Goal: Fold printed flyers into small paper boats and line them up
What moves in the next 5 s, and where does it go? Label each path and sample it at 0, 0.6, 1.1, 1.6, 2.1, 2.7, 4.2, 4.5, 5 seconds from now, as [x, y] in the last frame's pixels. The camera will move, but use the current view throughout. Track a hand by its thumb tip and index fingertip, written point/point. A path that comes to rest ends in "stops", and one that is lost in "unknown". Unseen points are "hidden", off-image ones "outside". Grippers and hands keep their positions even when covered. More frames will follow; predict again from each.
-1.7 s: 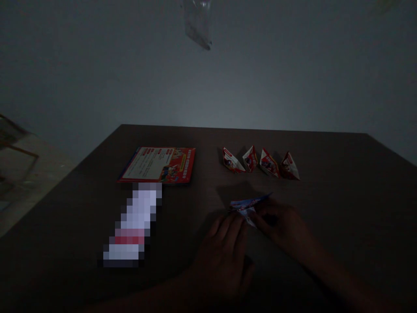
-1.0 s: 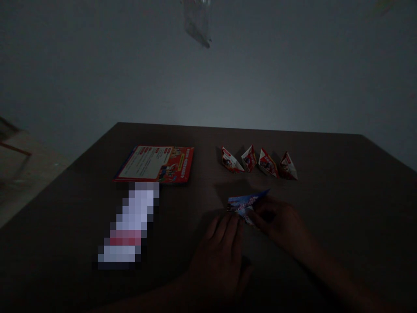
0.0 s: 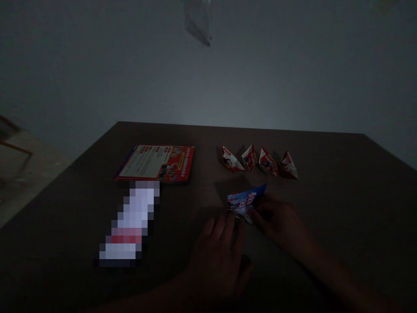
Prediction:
partly folded printed flyer: [244, 203] [246, 206] [246, 205] [246, 205] [246, 206] [246, 205] [251, 210] [253, 212] [251, 222]
left hand: [253, 264]/[245, 224] [253, 261]/[239, 220] [253, 258]/[239, 220] [253, 259]/[240, 223] [253, 260]/[243, 222] [252, 260]/[242, 225] [246, 250]/[242, 220] [233, 227]/[230, 223] [217, 209]/[224, 206]
right hand: [252, 210]/[253, 221] [252, 210]/[256, 221] [253, 210]/[256, 222] [253, 210]/[257, 221] [251, 210]/[258, 221] [245, 216]/[258, 218] [267, 208]/[266, 192] [267, 206]/[264, 205] [273, 215]/[266, 209]

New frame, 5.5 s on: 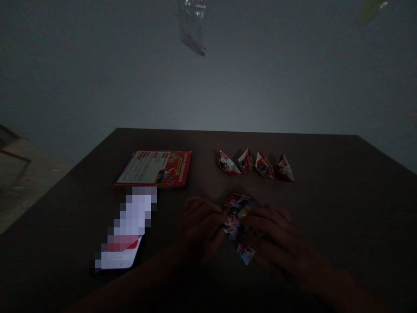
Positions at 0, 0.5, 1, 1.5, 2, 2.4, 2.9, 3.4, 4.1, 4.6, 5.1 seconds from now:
partly folded printed flyer: [237, 223] [240, 213] stops
left hand: [221, 221]/[228, 222] [222, 233]/[237, 221] [225, 228]/[236, 224] [228, 228]/[236, 227] [226, 230]/[237, 227] [226, 230]/[238, 226] [226, 230]/[236, 226] [225, 230]/[237, 227] [230, 233]/[236, 227] [228, 233]/[242, 225] [229, 233]/[242, 226]
right hand: [256, 245]/[243, 239] [258, 246]/[243, 240] [257, 251]/[243, 243] [255, 251]/[242, 244] [254, 242]/[245, 241] [252, 231]/[246, 232] [248, 221]/[249, 225] [247, 219]/[251, 225] [247, 219]/[249, 223] stops

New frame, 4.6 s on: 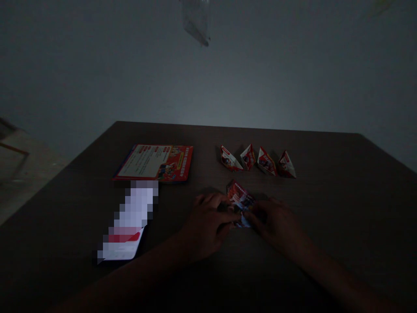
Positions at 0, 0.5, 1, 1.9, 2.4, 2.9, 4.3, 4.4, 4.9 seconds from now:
right hand: [248, 213]/[250, 217] [248, 213]/[251, 216] [250, 222]/[247, 221] [246, 240]/[241, 240] [253, 238]/[250, 242] [256, 237]/[253, 242] [279, 235]/[279, 242] [283, 233]/[283, 241] [266, 222]/[258, 219]

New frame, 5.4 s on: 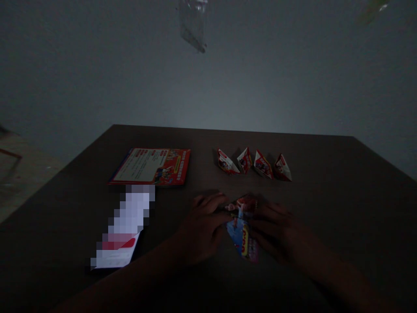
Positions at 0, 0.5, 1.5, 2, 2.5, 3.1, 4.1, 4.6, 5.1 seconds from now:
left hand: [217, 228]/[236, 219] [237, 253]/[239, 212] [237, 237]/[239, 231] [238, 243]/[237, 231] [230, 227]/[232, 229] [228, 224]/[229, 227] [228, 231]/[232, 230] [232, 228]/[231, 227] [234, 227]/[228, 224]
right hand: [254, 235]/[244, 228] [246, 248]/[237, 237] [247, 240]/[239, 236] [250, 235]/[244, 236] [249, 232]/[241, 228] [248, 225]/[246, 229] [246, 235]/[242, 237] [245, 229]/[242, 228] [242, 227]/[243, 229]

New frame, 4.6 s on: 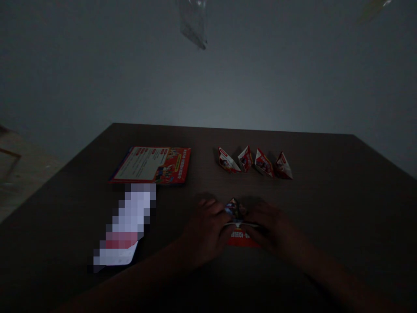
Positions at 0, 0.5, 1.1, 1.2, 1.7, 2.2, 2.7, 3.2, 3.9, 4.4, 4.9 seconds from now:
partly folded printed flyer: [237, 224] [237, 224] [236, 224] [236, 224] [236, 224] [237, 224] [237, 224] [238, 224] [232, 214] [233, 222] [233, 222]
left hand: [233, 226]/[233, 225] [235, 225]/[229, 223] [235, 224]/[223, 221] [235, 224]/[221, 222] [230, 225]/[214, 221] [222, 223]/[208, 222] [212, 223]/[204, 224] [214, 223]/[211, 222] [226, 211]/[213, 198] [230, 220]/[222, 209] [233, 215]/[228, 216]
right hand: [246, 227]/[243, 226] [244, 225]/[244, 227] [243, 223]/[245, 224] [243, 223]/[245, 223] [248, 224]/[248, 221] [254, 223]/[255, 220] [263, 227]/[263, 222] [264, 226]/[263, 227] [256, 217]/[259, 208] [257, 221]/[256, 207] [257, 226]/[252, 212]

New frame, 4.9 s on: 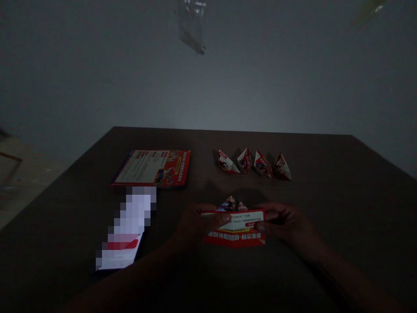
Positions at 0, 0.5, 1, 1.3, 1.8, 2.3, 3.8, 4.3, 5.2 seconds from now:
partly folded printed flyer: [233, 223] [237, 226] [243, 218] [239, 221] [239, 220] [239, 220] [244, 208] [245, 209] [269, 227]
left hand: [233, 217]/[228, 218] [234, 219]/[233, 224] [234, 220]/[232, 212] [234, 221]/[226, 216] [234, 223]/[224, 217] [231, 217]/[223, 211] [231, 240]/[237, 234] [233, 238]/[243, 220] [237, 249]/[254, 231]
right hand: [256, 228]/[251, 214] [247, 226]/[248, 221] [254, 217]/[256, 211] [244, 223]/[250, 216] [239, 224]/[247, 211] [245, 224]/[248, 204] [266, 221]/[257, 192] [269, 211]/[257, 195] [268, 216]/[262, 196]

